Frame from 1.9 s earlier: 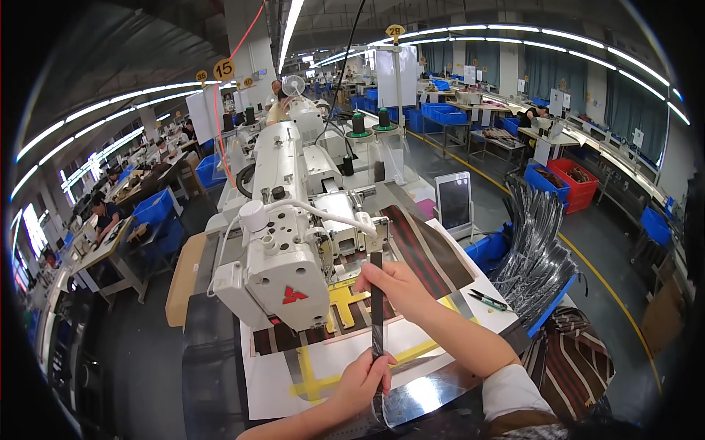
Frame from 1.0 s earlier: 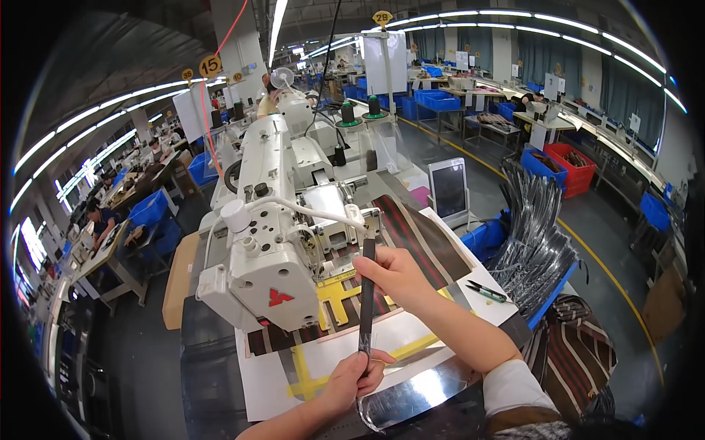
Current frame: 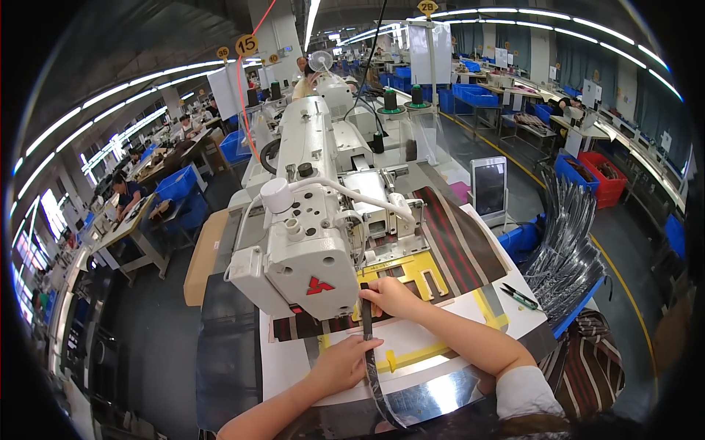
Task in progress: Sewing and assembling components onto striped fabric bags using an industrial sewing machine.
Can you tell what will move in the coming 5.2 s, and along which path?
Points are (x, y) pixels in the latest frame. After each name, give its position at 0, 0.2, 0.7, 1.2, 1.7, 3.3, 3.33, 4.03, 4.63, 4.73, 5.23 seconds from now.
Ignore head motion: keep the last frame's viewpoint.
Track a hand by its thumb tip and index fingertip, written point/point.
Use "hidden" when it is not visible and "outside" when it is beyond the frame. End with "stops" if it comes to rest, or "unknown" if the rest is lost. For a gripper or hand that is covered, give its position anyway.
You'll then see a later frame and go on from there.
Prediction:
black strap in clear plastic wrap: (370, 357) (370, 361) (368, 373) (374, 373) (378, 377) (376, 368) (375, 368) (371, 374) stops
left hand: (363, 357)/(378, 341) (367, 351)/(378, 334) (369, 350)/(372, 328) (367, 353)/(371, 331) (365, 355)/(371, 332) (355, 320)/(348, 304) (354, 320)/(348, 304) (361, 347)/(359, 344) stops
right hand: (360, 294)/(369, 302) (362, 295)/(370, 296) (365, 307)/(368, 301) (366, 314)/(359, 297) (372, 327)/(363, 312) (369, 305)/(365, 301) (369, 305)/(365, 300) (365, 308)/(360, 303) stops

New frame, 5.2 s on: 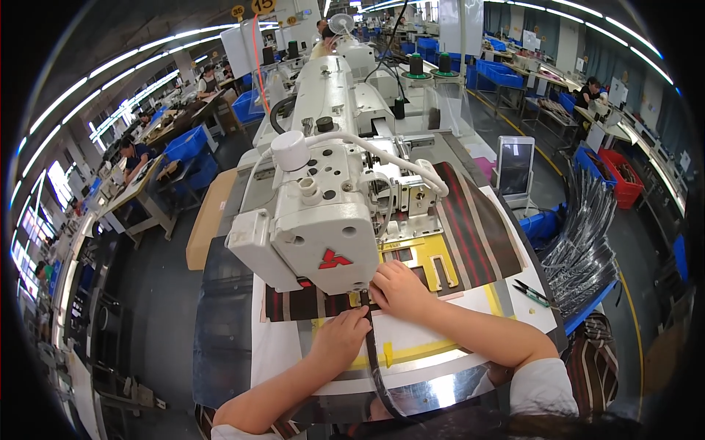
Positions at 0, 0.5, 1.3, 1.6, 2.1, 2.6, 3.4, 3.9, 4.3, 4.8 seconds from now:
black strap in clear plastic wrap: (372, 357) (368, 361) (370, 360) (369, 360) (327, 362) (308, 387) (378, 414) (373, 370) (373, 388) (367, 373)
left hand: (366, 331)/(362, 325) (364, 342)/(360, 336) (365, 321)/(360, 315) (364, 320)/(359, 314) (375, 424)/(376, 408) (284, 378)/(268, 379) (384, 325)/(380, 305) (392, 363)/(389, 375) (373, 313)/(382, 316) (376, 314)/(388, 324)
right hand: (373, 288)/(372, 281) (373, 300)/(373, 294) (373, 280)/(372, 274) (374, 281)/(368, 272) (398, 314)/(393, 307) (423, 390)/(416, 379) (408, 393)/(418, 396) (415, 322)/(392, 310) (370, 353)/(368, 368) (396, 292)/(403, 307)

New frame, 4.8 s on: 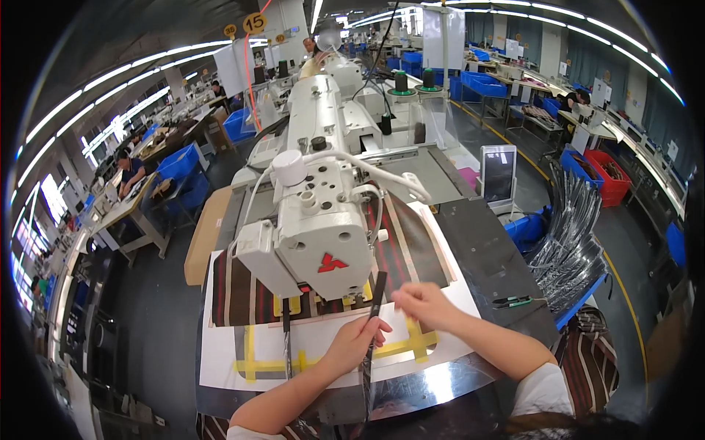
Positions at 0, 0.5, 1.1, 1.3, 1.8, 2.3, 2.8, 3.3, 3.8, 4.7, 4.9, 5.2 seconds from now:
black strap in clear plastic wrap: (367, 374) (373, 374) (372, 365) (374, 361) (379, 360) (375, 371) (365, 377) (364, 378) (370, 381) (363, 380) (362, 380) (367, 371)
left hand: (372, 317)/(385, 326) (363, 331)/(366, 312) (350, 332)/(359, 318) (347, 333)/(357, 320) (347, 329)/(357, 313) (350, 333)/(360, 315) (356, 331)/(366, 314) (358, 329)/(366, 312) (360, 340)/(367, 323) (352, 333)/(360, 317) (351, 331)/(360, 313) (345, 330)/(353, 314)
right hand: (391, 294)/(398, 309) (380, 271)/(384, 285) (359, 292)/(356, 283) (361, 301)/(353, 286) (359, 310)/(353, 303) (363, 293)/(356, 286) (369, 290)/(359, 283) (370, 289)/(361, 282) (370, 298)/(370, 288) (370, 289)/(365, 281) (367, 283)/(363, 275) (368, 303)/(361, 293)

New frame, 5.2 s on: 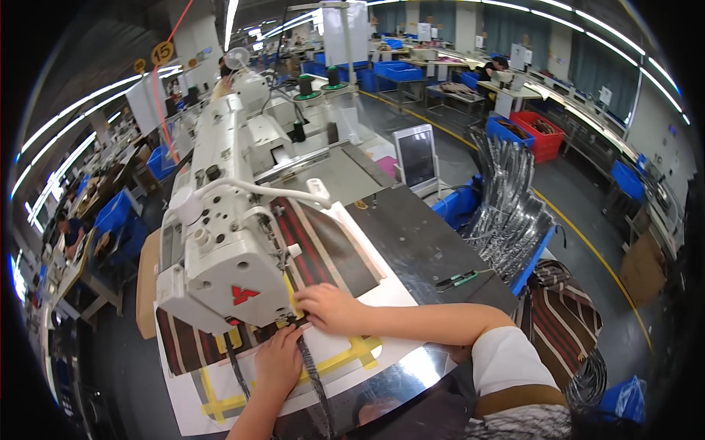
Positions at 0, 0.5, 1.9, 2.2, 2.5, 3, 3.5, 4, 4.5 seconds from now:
black strap in clear plastic wrap: (318, 390) (341, 400) (402, 420) (402, 420) (402, 420) (402, 420) (396, 404) (307, 438) outside
brown striped bag panel: (297, 275) (297, 275) (297, 275) (340, 275) (341, 274) (329, 276) (249, 342) (182, 380) (173, 413)
green and black thread snips: (457, 279) (469, 275) (380, 300) (327, 324) (323, 329) (347, 287) (365, 292) (309, 343) (313, 355)
left hand: (296, 349)/(299, 331) (327, 344)/(327, 323) (326, 360)/(324, 356) (253, 333)/(236, 321) (275, 310)/(262, 299) (241, 301)/(229, 293) (199, 359)/(180, 342) outside/(122, 438) unknown
right hand: (311, 316)/(302, 308) (477, 272)/(472, 263) (387, 298)/(384, 285) (336, 317)/(332, 308) (331, 322)/(320, 312) (353, 291)/(343, 283) (362, 292)/(353, 284) (307, 351)/(316, 334) (321, 361)/(324, 346)

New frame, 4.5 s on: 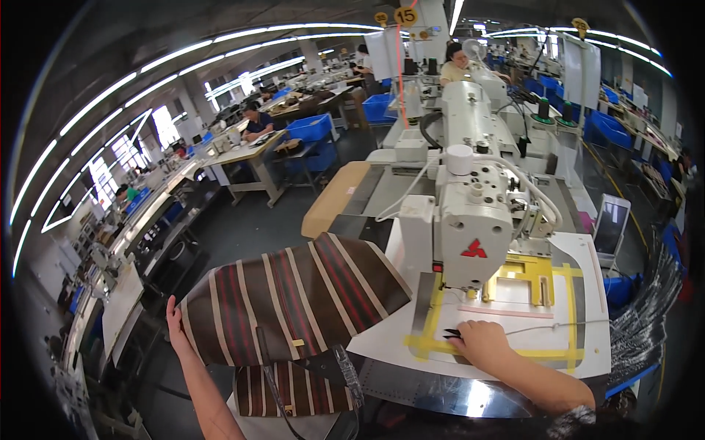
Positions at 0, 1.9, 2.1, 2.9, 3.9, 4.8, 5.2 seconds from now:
brown striped bag panel: (289, 302) (558, 258) (637, 354) hidden hidden hidden hidden
green and black thread snips: (457, 334) hidden hidden hidden (476, 335) (476, 335) (472, 343)
right hand: (451, 344)/(462, 335) (583, 357)/(590, 318) (621, 402)/(629, 377) unknown

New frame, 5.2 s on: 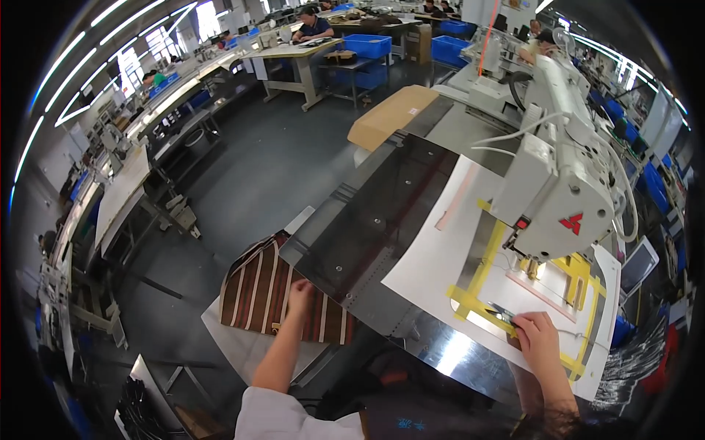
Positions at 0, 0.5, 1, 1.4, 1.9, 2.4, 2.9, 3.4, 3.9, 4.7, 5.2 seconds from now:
green and black thread snips: (507, 316) (570, 346) (584, 337) (586, 341) (586, 341) (586, 341) (581, 338) (576, 336) (594, 360) hidden hidden
brown striped bag panel: (275, 295) (263, 300) (284, 307) (175, 255) (356, 271) (537, 345) (536, 362) (536, 392) (517, 383) (506, 338) (512, 316)
left hand: (310, 282)/(307, 278) (330, 299)/(326, 298) (242, 287)/(241, 287) (56, 216)/(62, 207) unknown
right hand: (519, 334)/(517, 321) (575, 362)/(578, 352) (588, 352)/(591, 343) (536, 318)/(541, 297) (418, 372)/(399, 331) (565, 380)/(532, 345) (561, 340)/(546, 324) (567, 351)/(570, 344) (512, 403)/(512, 374) (570, 311)/(572, 316) (581, 274)/(586, 278)

